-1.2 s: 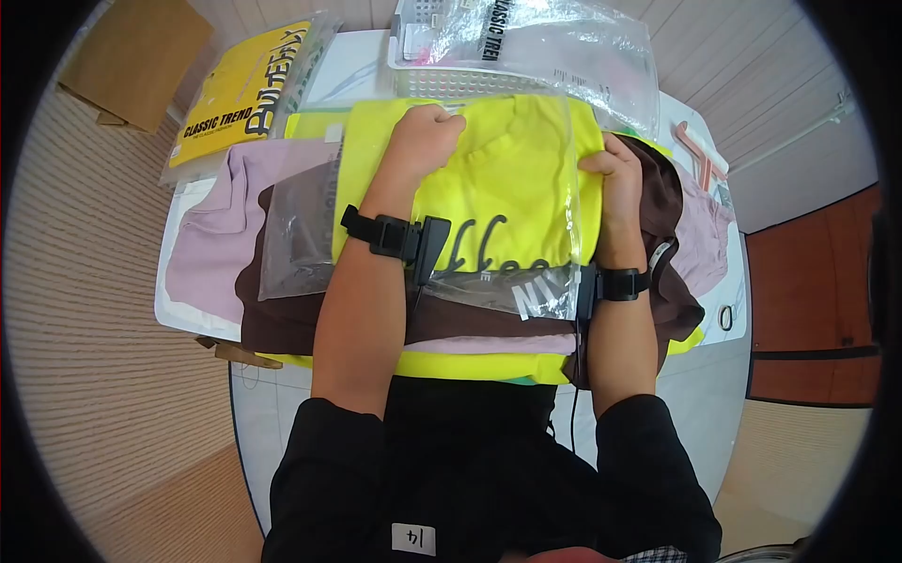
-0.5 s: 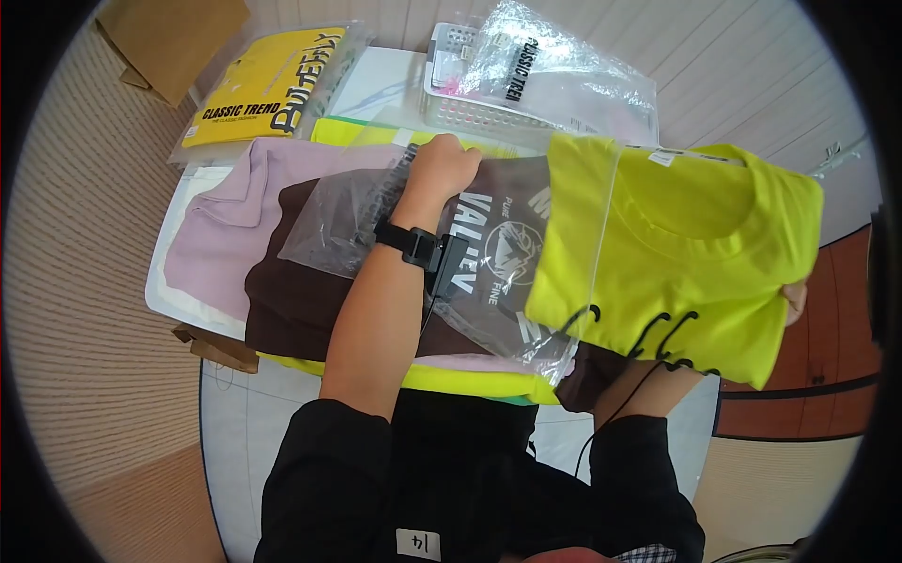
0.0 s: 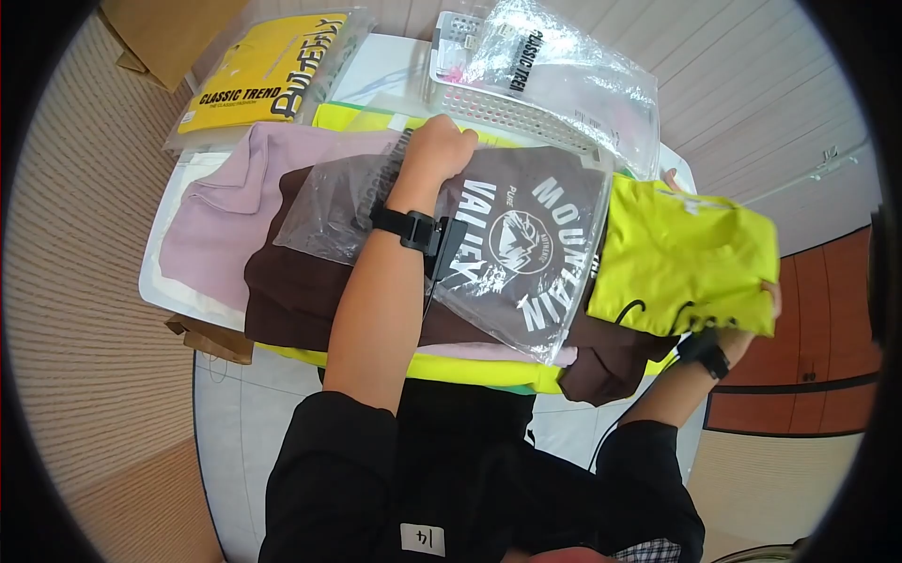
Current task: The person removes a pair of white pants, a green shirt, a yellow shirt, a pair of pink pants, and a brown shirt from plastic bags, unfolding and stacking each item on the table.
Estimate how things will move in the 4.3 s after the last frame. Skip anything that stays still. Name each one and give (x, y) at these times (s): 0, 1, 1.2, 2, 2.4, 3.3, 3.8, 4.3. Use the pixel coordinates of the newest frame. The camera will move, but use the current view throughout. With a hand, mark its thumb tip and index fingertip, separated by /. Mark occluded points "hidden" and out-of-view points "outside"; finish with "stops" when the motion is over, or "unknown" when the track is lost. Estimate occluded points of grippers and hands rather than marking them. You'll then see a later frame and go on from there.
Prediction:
neon yellow Coffee T-shirt: (685, 260) (646, 277) (646, 277) (646, 277) (646, 277) (646, 277) (646, 277) (673, 279)
clear plastic garment bag: (462, 236) (498, 195) (568, 172) (568, 74) (553, 65) (585, 87) stops
left hand: (469, 136)/(455, 142) (473, 96)/(474, 109) (433, 61)/(442, 75) (491, 88)/(486, 110) (503, 124)/(492, 123) (521, 136)/(517, 141) (572, 206)/(570, 207) (582, 221)/(580, 211)
right hand: (762, 282)/(759, 263) (642, 222)/(626, 198) (725, 154)/(721, 129) (667, 145)/(669, 127) (569, 125)/(578, 97) (595, 117)/(606, 87) (700, 273)/(710, 264) (724, 264)/(727, 248)

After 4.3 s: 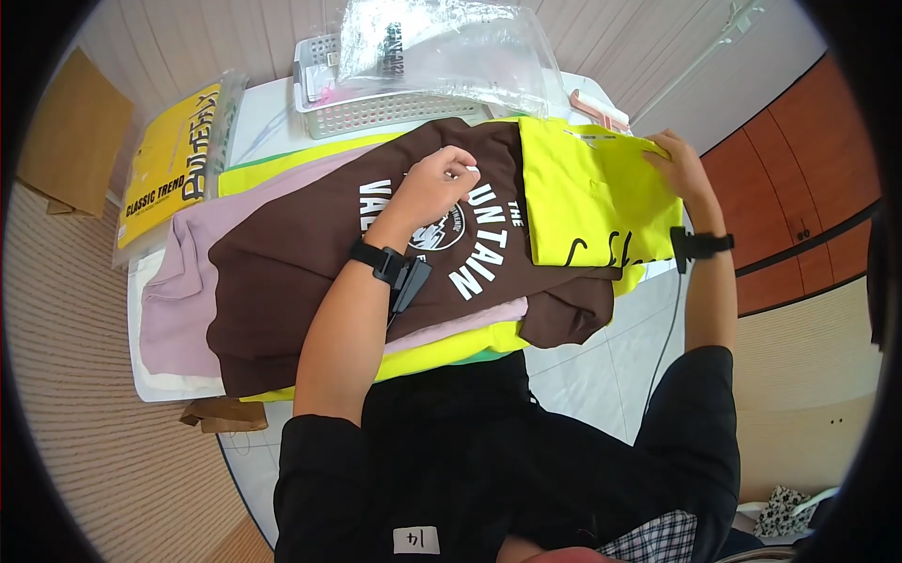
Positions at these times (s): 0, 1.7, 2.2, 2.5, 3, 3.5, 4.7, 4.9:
neon yellow Coffee T-shirt: (599, 194) hidden hidden hidden (432, 245) (416, 255) (400, 239) (400, 239)

